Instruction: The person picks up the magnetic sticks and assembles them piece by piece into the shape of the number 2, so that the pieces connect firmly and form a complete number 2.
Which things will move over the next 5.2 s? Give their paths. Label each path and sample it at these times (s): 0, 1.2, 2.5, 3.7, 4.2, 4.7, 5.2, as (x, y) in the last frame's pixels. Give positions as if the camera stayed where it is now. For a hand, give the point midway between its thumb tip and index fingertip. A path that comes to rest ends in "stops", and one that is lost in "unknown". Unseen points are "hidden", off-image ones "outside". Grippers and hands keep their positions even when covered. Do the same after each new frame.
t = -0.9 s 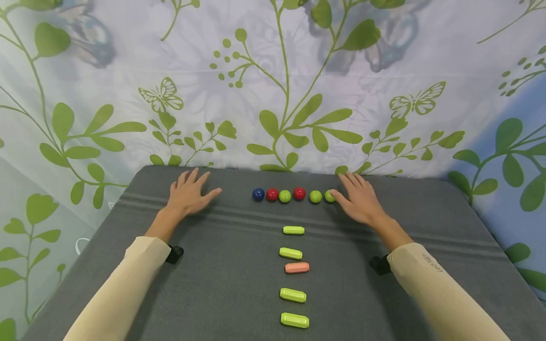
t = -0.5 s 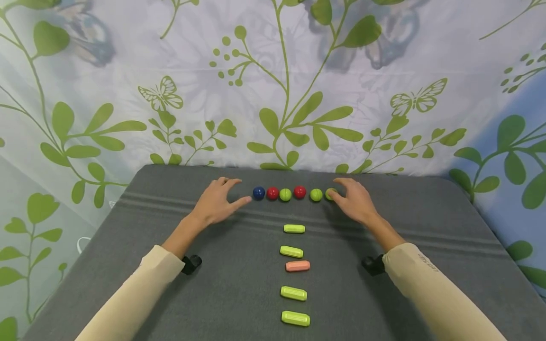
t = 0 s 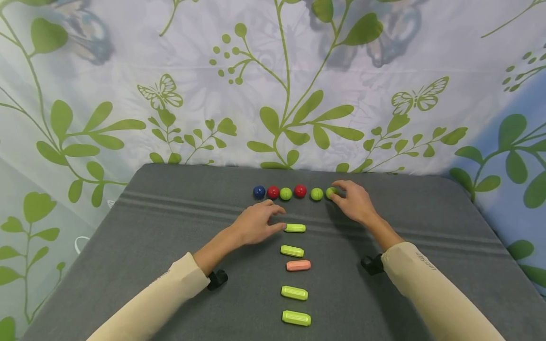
green ball: (331, 193) (331, 197) (314, 227) stops
left hand: (288, 222) (295, 229) (294, 229) (296, 227) (295, 226) (294, 226) (278, 204)
right hand: (335, 191) (334, 195) (316, 228) stops

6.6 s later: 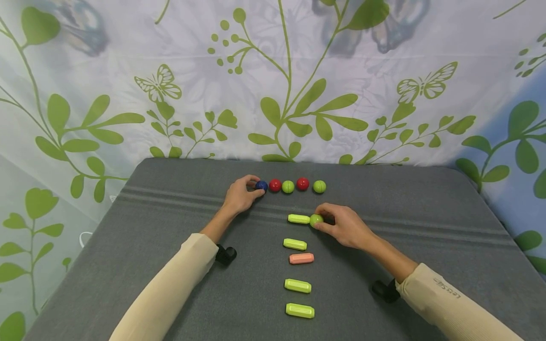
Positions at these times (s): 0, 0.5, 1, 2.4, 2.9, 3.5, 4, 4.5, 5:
blue ball: (261, 187) (262, 188) (270, 200) (282, 217) stops
left hand: (265, 186) (265, 188) (272, 200) (286, 218) stops

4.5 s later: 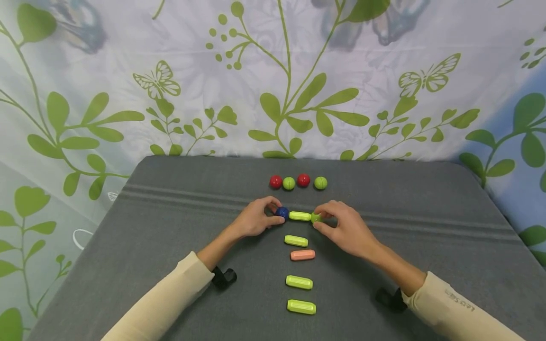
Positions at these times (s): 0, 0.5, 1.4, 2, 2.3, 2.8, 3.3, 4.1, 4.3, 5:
lime green magnetic stick: (296, 241) (295, 241) (306, 243) (308, 242) (319, 237) (325, 232) (328, 233) (321, 235) stops
right hand: (317, 222) (299, 238) (311, 244) (311, 244) (322, 239) (329, 231) (331, 230) (321, 231) stops

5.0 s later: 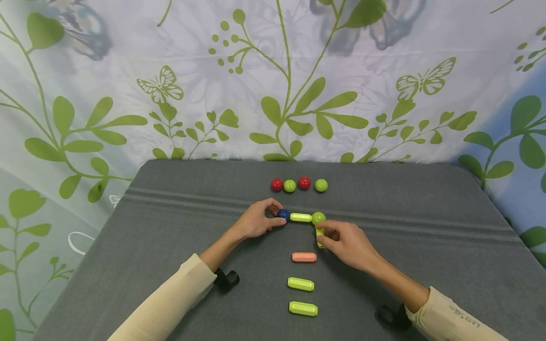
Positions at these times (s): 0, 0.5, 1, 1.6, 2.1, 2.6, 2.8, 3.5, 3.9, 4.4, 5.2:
green ball: (321, 186) (321, 186) (321, 186) (321, 186) (321, 185) (320, 185) (322, 185) (321, 208) (318, 231) (317, 246) (321, 254)
right hand: (321, 235) (321, 235) (325, 221) (326, 185) (323, 182) (323, 183) (324, 184) (325, 209) (322, 233) (318, 248) (322, 256)

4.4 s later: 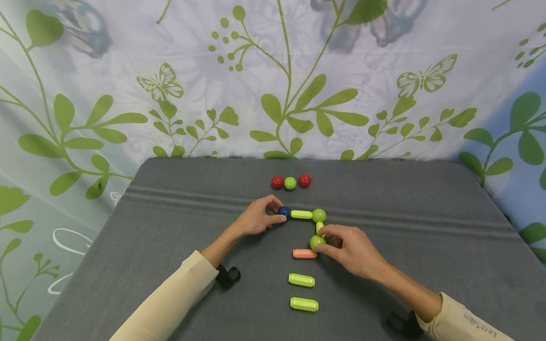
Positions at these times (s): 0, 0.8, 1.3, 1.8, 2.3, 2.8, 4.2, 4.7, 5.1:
left hand: (288, 214) (288, 214) (288, 214) (288, 214) (288, 214) (288, 214) (288, 216) (307, 254) (304, 259)

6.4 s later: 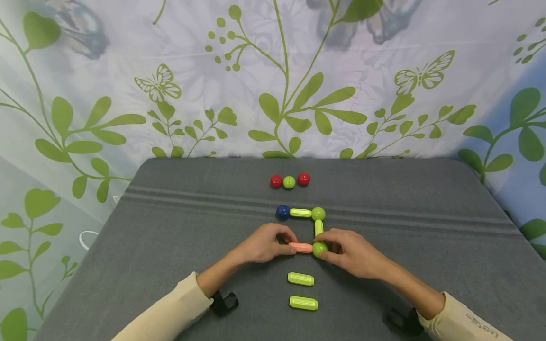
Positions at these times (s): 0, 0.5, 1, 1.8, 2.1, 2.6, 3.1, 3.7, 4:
red ball: (276, 181) (276, 181) (276, 181) (276, 181) (275, 183) (272, 185) (266, 193) (276, 238) (279, 245)
left hand: (300, 249) (294, 243) (279, 196) (283, 182) (281, 183) (277, 185) (270, 194) (279, 239) (281, 248)

